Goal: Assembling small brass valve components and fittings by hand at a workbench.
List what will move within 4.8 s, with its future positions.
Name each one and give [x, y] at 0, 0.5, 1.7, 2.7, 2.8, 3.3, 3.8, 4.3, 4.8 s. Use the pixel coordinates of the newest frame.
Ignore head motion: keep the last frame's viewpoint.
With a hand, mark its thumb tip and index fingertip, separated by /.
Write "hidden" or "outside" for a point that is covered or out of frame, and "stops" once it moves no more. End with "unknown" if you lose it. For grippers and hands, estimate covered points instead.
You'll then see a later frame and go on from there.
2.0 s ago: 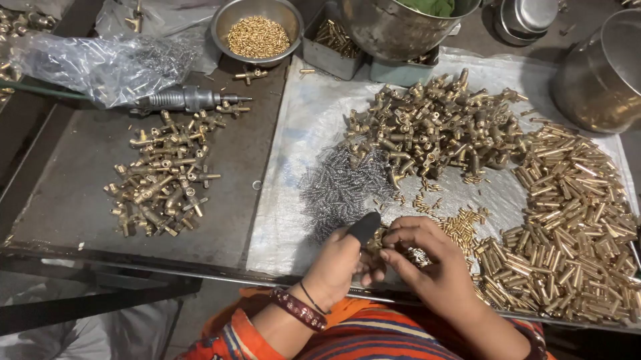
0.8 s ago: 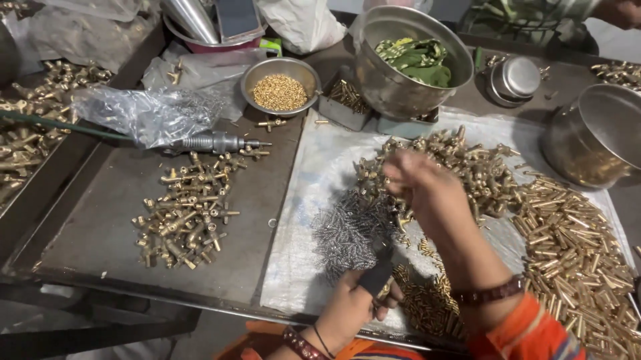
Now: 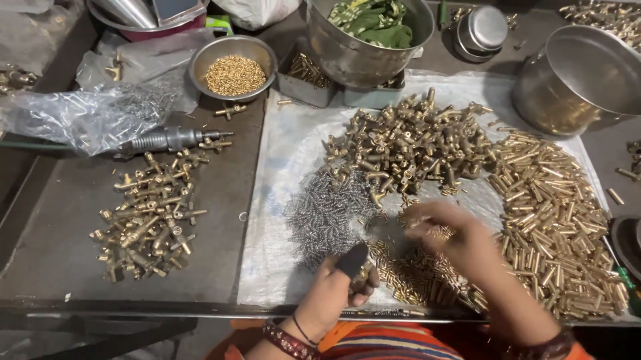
brass valve body: [362, 274] [354, 274] [362, 283] [372, 270] [378, 267] [372, 263] [365, 262] [378, 272] [373, 285]
left hand: [361, 254]/[372, 281] [345, 238]/[366, 278] [367, 257]/[375, 281] [373, 289]/[392, 273] [376, 289]/[390, 271] [383, 276]/[391, 263] [377, 277]/[385, 253] [385, 288]/[391, 281] [380, 266]/[387, 278]
right hand: [412, 234]/[407, 218] [460, 208]/[461, 198] [446, 184]/[457, 176] [394, 249]/[394, 235] [392, 258]/[388, 244] [466, 192]/[467, 182] [434, 233]/[427, 222] [394, 254]/[389, 251] [385, 280]/[383, 261]

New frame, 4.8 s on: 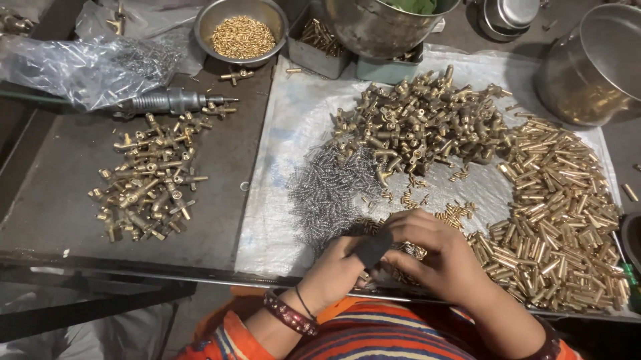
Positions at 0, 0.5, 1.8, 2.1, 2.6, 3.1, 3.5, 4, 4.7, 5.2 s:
brass valve body: [373, 266] [363, 259] [350, 263] [355, 263] [285, 224] [203, 178] stops
brass valve body: hidden hidden hidden hidden hidden hidden [362, 228] [370, 255] [370, 250] [375, 246]
left hand: [381, 247]/[388, 259] [371, 237]/[381, 253] [356, 225]/[364, 248] [362, 233]/[373, 249] [244, 191]/[255, 154] [370, 242]/[381, 241] [369, 247]/[378, 235] [376, 268]/[380, 245] [374, 265]/[385, 250] [369, 269]/[386, 251]
right hand: [386, 261]/[385, 242] [403, 201]/[397, 187] [372, 256]/[369, 246] [375, 262]/[376, 254] [451, 182]/[447, 169] [445, 160]/[448, 149] [393, 253]/[391, 240] [388, 256]/[387, 243] [498, 170]/[504, 163] [404, 242]/[399, 229]

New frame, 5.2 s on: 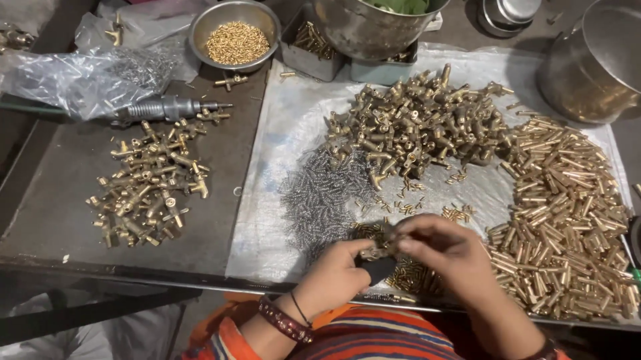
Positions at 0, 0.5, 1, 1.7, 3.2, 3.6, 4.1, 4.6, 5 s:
brass valve body: [378, 250] [381, 260] [361, 261] [354, 256] [359, 236] [362, 241] [362, 249] [364, 250] [371, 247]
left hand: [371, 274]/[389, 256] [388, 280]/[393, 277] [371, 244]/[378, 261] [353, 223]/[367, 255] [368, 246]/[378, 237] [368, 249]/[375, 230] [374, 263]/[375, 248] [380, 261]/[387, 252] [373, 273]/[388, 258]
right hand: [406, 247]/[402, 233] [399, 250]/[397, 244] [442, 196]/[438, 186] [425, 211]/[422, 199] [394, 235]/[391, 224] [400, 229]/[402, 217] [382, 265]/[375, 252] [511, 174]/[512, 165] [395, 248]/[389, 226]

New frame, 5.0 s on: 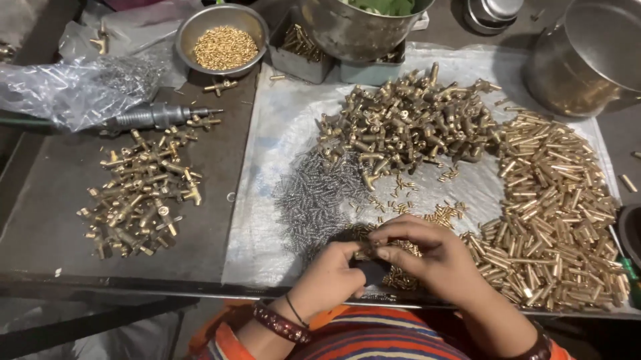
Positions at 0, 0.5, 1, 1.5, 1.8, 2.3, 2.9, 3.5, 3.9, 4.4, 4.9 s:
brass valve body: [367, 251] [365, 256] [355, 267] [344, 261] [345, 261] [351, 275] [286, 275] [304, 289] [322, 285] [341, 244] [336, 236]
left hand: [369, 277]/[383, 261] [367, 278]/[380, 272] [362, 244]/[368, 267] [338, 221]/[358, 260] [337, 222]/[357, 256] [350, 246]/[363, 258] [304, 271]/[299, 283] [318, 294]/[322, 283] [313, 289]/[322, 278] [341, 240]/[342, 230] [340, 234]/[340, 227]
right hand: [389, 251]/[383, 230] [380, 252]/[381, 241] [413, 192]/[408, 181] [407, 197]/[408, 187] [369, 260]/[364, 245] [368, 274]/[369, 264] [479, 319]/[470, 303] [410, 308]/[404, 288] [409, 293]/[405, 278] [350, 321]/[336, 286] [404, 326]/[393, 302]

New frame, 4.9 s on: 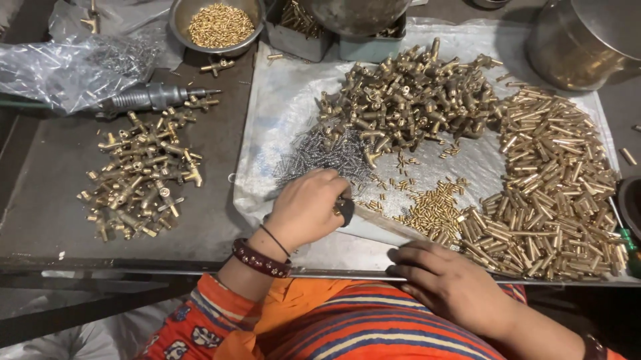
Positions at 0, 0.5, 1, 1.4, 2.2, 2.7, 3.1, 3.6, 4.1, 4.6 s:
right hand: [405, 293]/[394, 270] [407, 269]/[417, 259] [421, 167]/[433, 150] [308, 313]/[290, 259] [449, 285]/[449, 267] [460, 261]/[470, 259] [477, 180]/[493, 193] [484, 274]/[475, 257] [498, 272]/[470, 258] [496, 274]/[474, 257]

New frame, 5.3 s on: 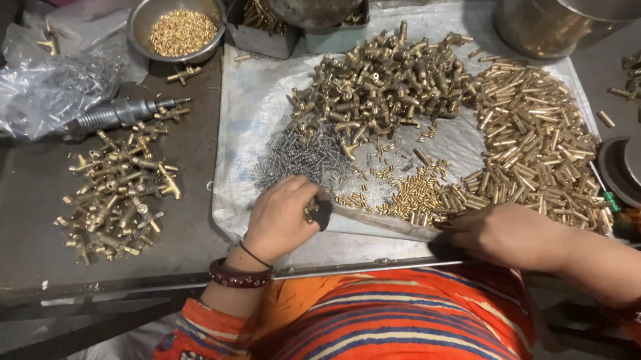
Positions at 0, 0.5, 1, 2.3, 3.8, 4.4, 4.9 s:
brass valve body: [309, 212] [311, 213] [311, 216] [313, 250] [312, 235] [343, 224] [348, 219]
left hand: [324, 208]/[320, 199] [324, 209]/[321, 200] [322, 211]/[320, 201] [330, 253]/[334, 236] [327, 240]/[339, 232] [360, 227]/[359, 196] [360, 228]/[367, 211]
right hand: [475, 254]/[450, 242] [484, 204]/[485, 178] [464, 260]/[465, 249] [442, 220]/[441, 203] [421, 122]/[421, 110] [401, 155]/[397, 142] [400, 148]/[405, 139]

